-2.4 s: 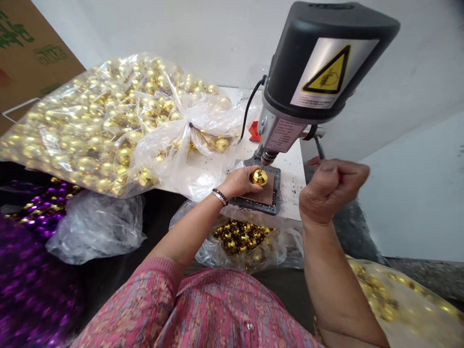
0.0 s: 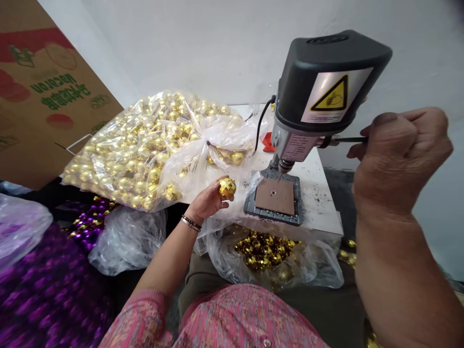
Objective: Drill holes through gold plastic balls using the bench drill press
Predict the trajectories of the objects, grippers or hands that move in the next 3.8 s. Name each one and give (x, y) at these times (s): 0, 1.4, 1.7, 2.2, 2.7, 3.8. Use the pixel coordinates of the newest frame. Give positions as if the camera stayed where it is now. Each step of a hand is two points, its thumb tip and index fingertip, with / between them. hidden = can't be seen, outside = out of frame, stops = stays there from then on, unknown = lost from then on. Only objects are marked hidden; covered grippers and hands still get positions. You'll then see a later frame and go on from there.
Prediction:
drill press feed lever with red knob: (352, 140) (348, 117) (349, 117) (348, 118) (359, 146) (354, 140)
gold plastic ball: (227, 188) (266, 184) (269, 185) (274, 186) stops
left hand: (221, 182)/(229, 178) (272, 188)/(265, 179) (274, 190)/(268, 177) (280, 195)/(276, 179) (280, 197)/(278, 180) (281, 198)/(278, 183)
right hand: (384, 117)/(376, 134) (409, 40)/(375, 74) (406, 40)/(376, 74) (394, 38)/(376, 70) (366, 144)/(370, 155) (384, 130)/(366, 145)

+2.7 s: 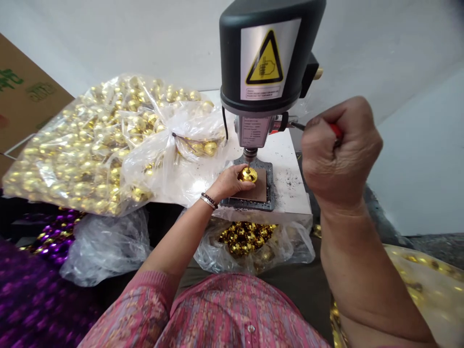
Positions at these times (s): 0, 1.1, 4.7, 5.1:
drill press feed lever with red knob: (308, 129) (305, 122) (300, 100) (310, 120)
right hand: (314, 126)/(319, 138) (330, 109)/(317, 127) (325, 2)/(324, 36) (316, 96)/(331, 114)

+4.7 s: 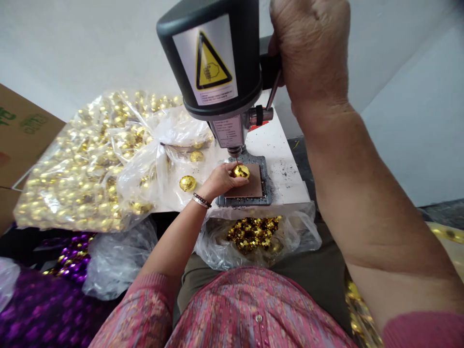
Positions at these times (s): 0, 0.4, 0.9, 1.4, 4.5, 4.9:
drill press feed lever with red knob: (274, 90) (279, 112) (280, 128) (278, 136) hidden (277, 88)
gold plastic ball: (188, 184) (188, 184) (188, 184) (188, 184) (239, 171) (242, 173)
right hand: outside/(282, 20) (279, 87)/(298, 103) (278, 132)/(278, 143) (279, 144)/(274, 146) unknown

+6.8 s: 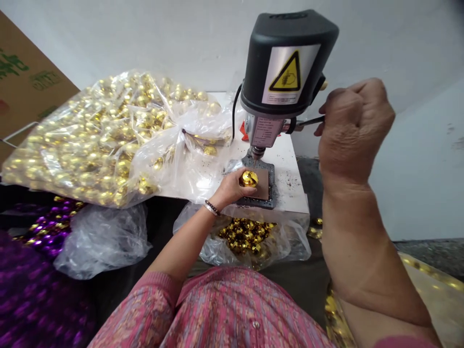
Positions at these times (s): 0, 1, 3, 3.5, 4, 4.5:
drill press feed lever with red knob: (315, 121) (314, 121) hidden (317, 128) (308, 140) (301, 146)
gold plastic ball: (210, 151) hidden (253, 173) stops
right hand: (338, 87)/(329, 110) (333, 97)/(324, 119) unknown

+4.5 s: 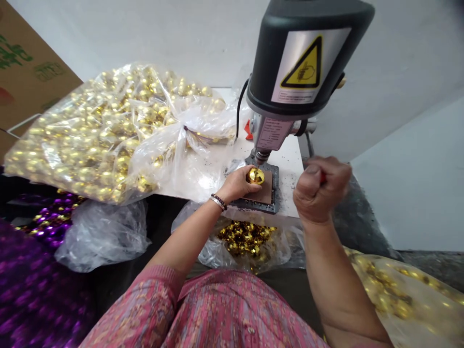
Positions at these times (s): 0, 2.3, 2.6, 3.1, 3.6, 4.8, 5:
drill press feed lever with red knob: (312, 152) (326, 129) stops
gold plastic ball: hidden hidden hidden (236, 182) (209, 188) hidden hidden
gold plastic ball: hidden hidden hidden (217, 147) (217, 147) (229, 153) (233, 165)
right hand: (312, 168)/(305, 166) (343, 120)/(330, 132) (351, 112)/(336, 129) (363, 106)/(334, 128) (359, 107)/(337, 128) (355, 119)/(334, 134) (354, 120)/(334, 133)

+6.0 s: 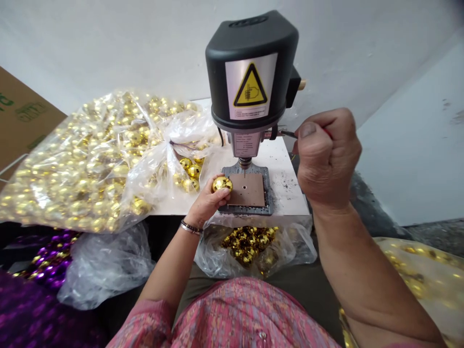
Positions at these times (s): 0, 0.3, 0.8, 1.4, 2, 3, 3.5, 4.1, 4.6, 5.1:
drill press feed lever with red knob: (291, 134) (295, 118) (291, 108) (290, 109) (294, 112) (290, 149) (290, 143) (294, 128) stops
gold plastic ball: (222, 186) (227, 184) (234, 180) (243, 182) (246, 181) (246, 182) (245, 183) (240, 207) hidden hidden
left hand: (230, 188)/(223, 177) (229, 184)/(227, 173) (240, 183)/(235, 176) (244, 191)/(242, 177) (251, 193)/(248, 178) (252, 192)/(250, 180) (252, 193)/(250, 180) (246, 219)/(246, 193) (194, 182)/(198, 172) (202, 185)/(194, 172)
right hand: (305, 119)/(298, 137) (310, 64)/(315, 97) (300, 27)/(309, 60) (294, 20)/(307, 53) (307, 40)/(313, 69) (293, 158)/(292, 162) (296, 141)/(295, 150) (312, 92)/(311, 120) (321, 94)/(311, 121) (312, 98)/(309, 121)

